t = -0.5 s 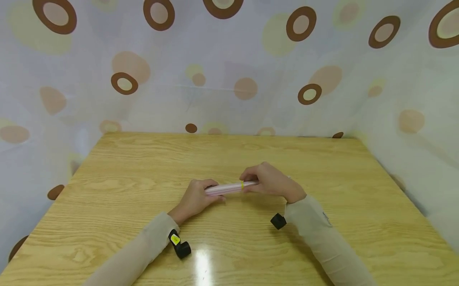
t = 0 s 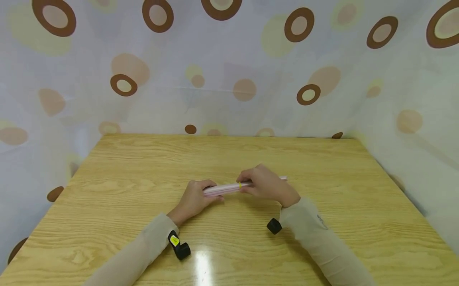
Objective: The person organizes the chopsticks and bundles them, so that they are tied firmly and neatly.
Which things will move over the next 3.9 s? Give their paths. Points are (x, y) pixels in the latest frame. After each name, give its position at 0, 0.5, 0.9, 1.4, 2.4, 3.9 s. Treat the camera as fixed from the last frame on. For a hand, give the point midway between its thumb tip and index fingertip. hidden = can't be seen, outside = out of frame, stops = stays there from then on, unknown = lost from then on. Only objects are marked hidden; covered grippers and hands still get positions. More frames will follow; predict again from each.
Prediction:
bundle of pale pink chopsticks with yellow band: (245, 185) (246, 188) (246, 187) (249, 190) (227, 178) (225, 180)
left hand: (228, 192) (227, 192) (228, 193) (231, 194) (216, 179) (208, 178)
right hand: (243, 187) (235, 187) (235, 189) (233, 190) (252, 178) (254, 181)

